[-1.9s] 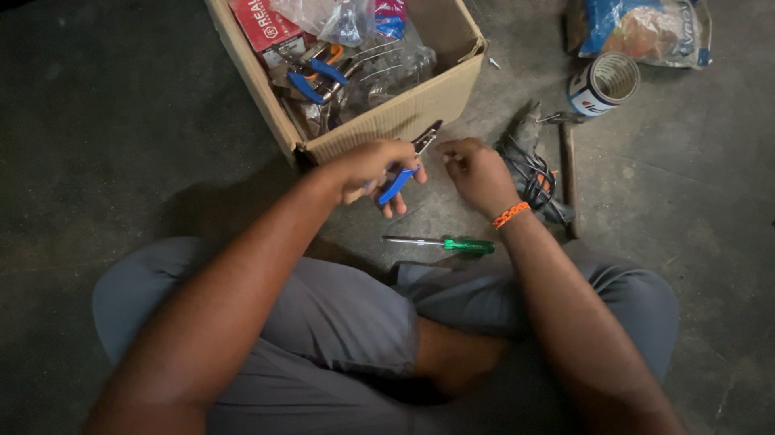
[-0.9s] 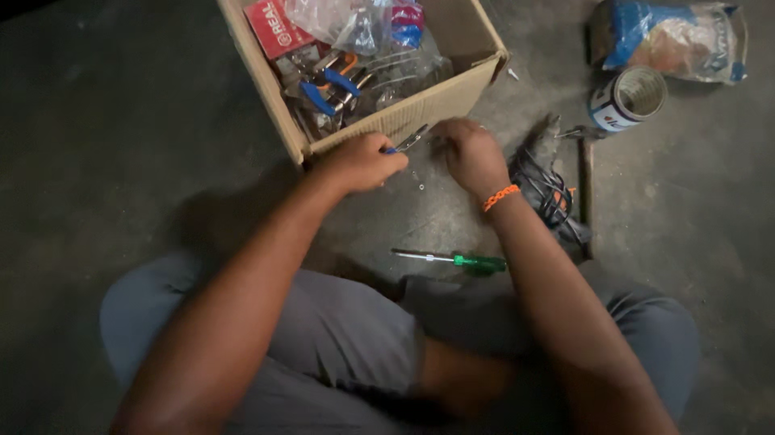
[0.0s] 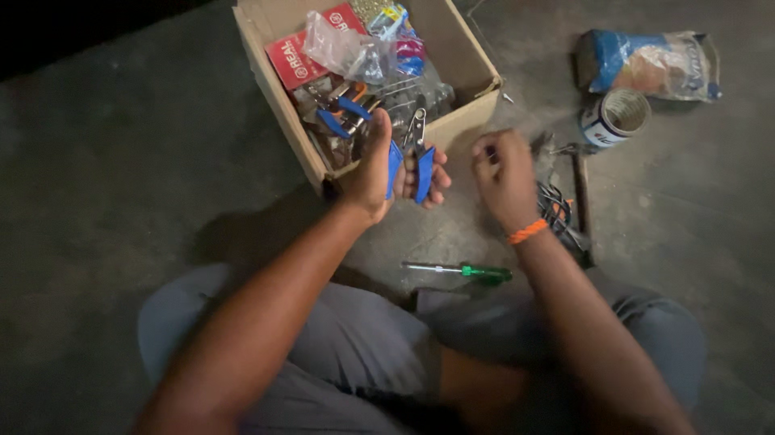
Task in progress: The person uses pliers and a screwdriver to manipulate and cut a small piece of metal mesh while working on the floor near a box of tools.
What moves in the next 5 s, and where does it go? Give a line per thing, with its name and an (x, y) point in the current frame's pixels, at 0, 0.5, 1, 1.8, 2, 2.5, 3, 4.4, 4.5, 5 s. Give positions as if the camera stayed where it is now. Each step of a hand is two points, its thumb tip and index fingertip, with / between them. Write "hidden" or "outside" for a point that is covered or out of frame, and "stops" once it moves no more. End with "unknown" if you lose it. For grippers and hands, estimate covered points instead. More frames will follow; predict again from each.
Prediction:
blue-handled wire stripper pliers: (412, 151) (435, 177) (438, 180) (443, 184) (441, 181) (443, 180) (446, 175) (426, 181) stops
left hand: (371, 112)/(438, 160) (398, 143)/(452, 190) (408, 148)/(454, 200) (409, 148)/(464, 197) (406, 145)/(461, 189) (421, 149)/(457, 195) (432, 153)/(451, 193) (419, 185)/(414, 162) (419, 186)/(414, 164) (415, 186)/(409, 167)
right hand: (476, 154)/(478, 148) (454, 178)/(455, 167) (452, 197)/(442, 167) (458, 182)/(458, 170) (466, 189)/(454, 170) (467, 203)/(448, 180) (477, 210)/(451, 179) (428, 207)/(426, 193) (429, 208)/(428, 195) (468, 179)/(468, 166)

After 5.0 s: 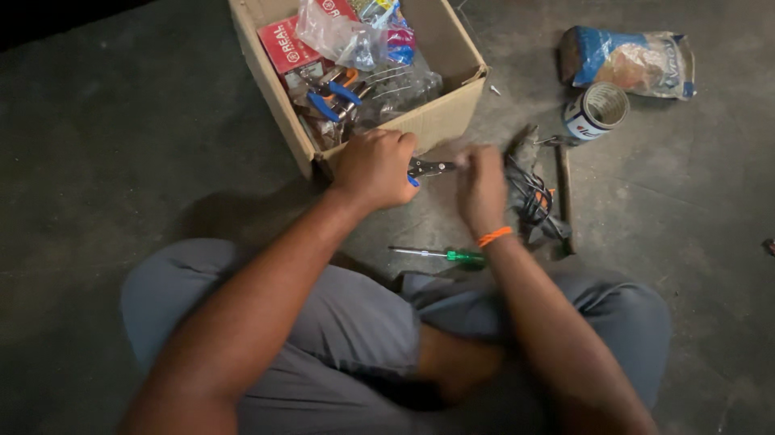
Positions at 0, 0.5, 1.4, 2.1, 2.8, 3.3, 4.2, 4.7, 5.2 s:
blue-handled wire stripper pliers: (421, 169) (418, 177) (423, 187) (415, 165) (417, 169) stops
left hand: (411, 175)/(405, 156) (408, 180)/(408, 160) (416, 191)/(413, 171) (407, 175)/(401, 147) (409, 177)/(404, 153) (403, 173)/(402, 156) (402, 172)/(402, 153) (406, 161)/(405, 151) (405, 166)/(406, 151)
right hand: (461, 171)/(461, 158) (423, 182)/(424, 169) (439, 198)/(435, 184) (419, 188)/(416, 180) (480, 146)/(484, 141) (425, 174)/(424, 158) (423, 165)/(422, 156) (422, 180)/(418, 163) (420, 177)/(422, 162)

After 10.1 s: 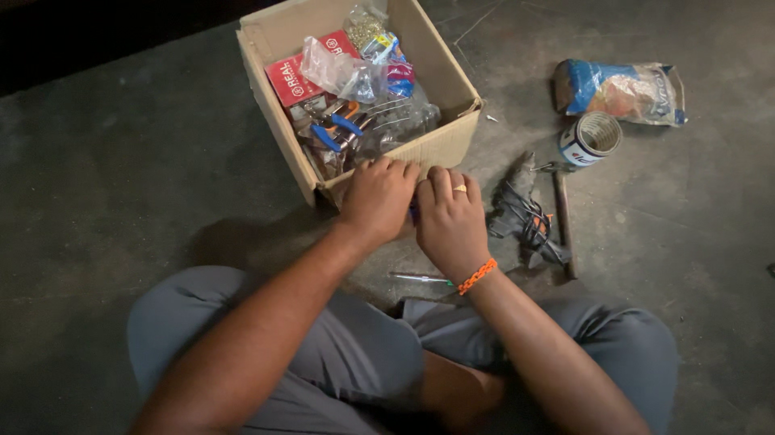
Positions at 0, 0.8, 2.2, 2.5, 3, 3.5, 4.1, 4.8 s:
blue-handled wire stripper pliers: (415, 207) (437, 197) (453, 234) (453, 234) (454, 238) (457, 246) (455, 261) (453, 266)
left hand: (406, 189)/(408, 181) (446, 213)/(446, 184) (448, 197)/(484, 212) (449, 200)/(486, 217) (458, 245)/(477, 237) (445, 262)/(483, 250) (437, 276)/(462, 272) (446, 276)/(466, 286)
right hand: (420, 203)/(423, 186) (485, 211)/(478, 212) (463, 234)/(476, 192) (466, 238)/(479, 190) (465, 248)/(469, 198) (466, 253)/(469, 209) (473, 266)/(468, 225) (481, 267)/(471, 226)

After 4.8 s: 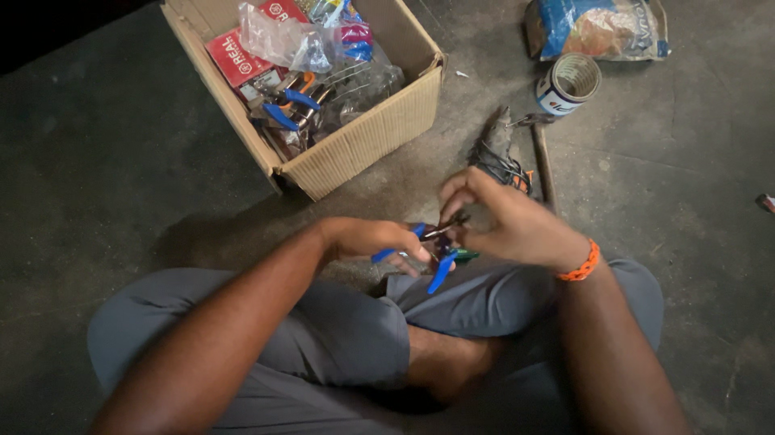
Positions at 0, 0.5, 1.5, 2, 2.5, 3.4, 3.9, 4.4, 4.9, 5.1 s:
blue-handled wire stripper pliers: (431, 240) (421, 183) (411, 163) (408, 163) (409, 155) (388, 140) (382, 146) stops
green-handled screwdriver: (458, 256) (458, 256) (458, 256) (458, 256) (431, 249) (451, 166) (448, 174) (449, 180) (444, 183) (443, 185)
left hand: (423, 252)/(448, 259) (403, 165)/(451, 185) (433, 203)/(412, 132) (384, 147)/(428, 142) (406, 179)/(426, 140) (388, 157)/(399, 129) (386, 162)/(394, 146) (384, 160)/(389, 139) (376, 153)/(378, 147) (376, 156)/(378, 147)
right hand: (457, 240)/(442, 198) (494, 154)/(488, 140) (464, 180)/(462, 168) (449, 215)/(445, 200) (446, 242)/(435, 230) (465, 184)/(456, 162) (461, 191)/(458, 165) (458, 179)/(472, 173) (440, 195)/(459, 185) (445, 190)/(458, 189)

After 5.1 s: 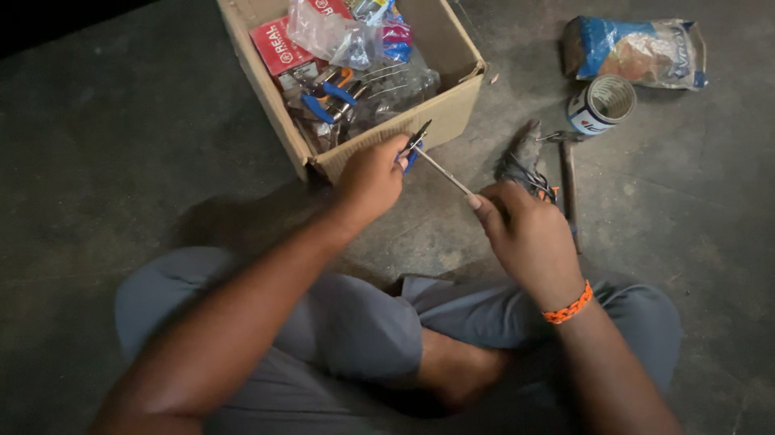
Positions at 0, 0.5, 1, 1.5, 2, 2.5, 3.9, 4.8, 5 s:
blue-handled wire stripper pliers: (412, 146) (413, 148) (414, 144) (412, 148) (411, 148) (415, 139) (430, 168) (445, 146) (440, 153)
green-handled screwdriver: (472, 196) (474, 200) (474, 197) (468, 200) (467, 205) (461, 212) (441, 232) stops
left hand: (405, 160)/(408, 151) (404, 162)/(410, 141) (403, 160)/(412, 135) (403, 163)/(408, 144) (397, 162)/(407, 145) (412, 160)/(422, 134) (383, 125)/(440, 148) (426, 156)/(435, 142) (430, 151)/(433, 146)
right hand: (474, 202)/(486, 201) (466, 213)/(478, 193) (482, 196)/(466, 213) (466, 213)/(474, 194) (477, 197)/(459, 214) (460, 222)/(471, 212) (461, 202)/(446, 208) (484, 183)/(469, 195) (474, 189)/(462, 200)

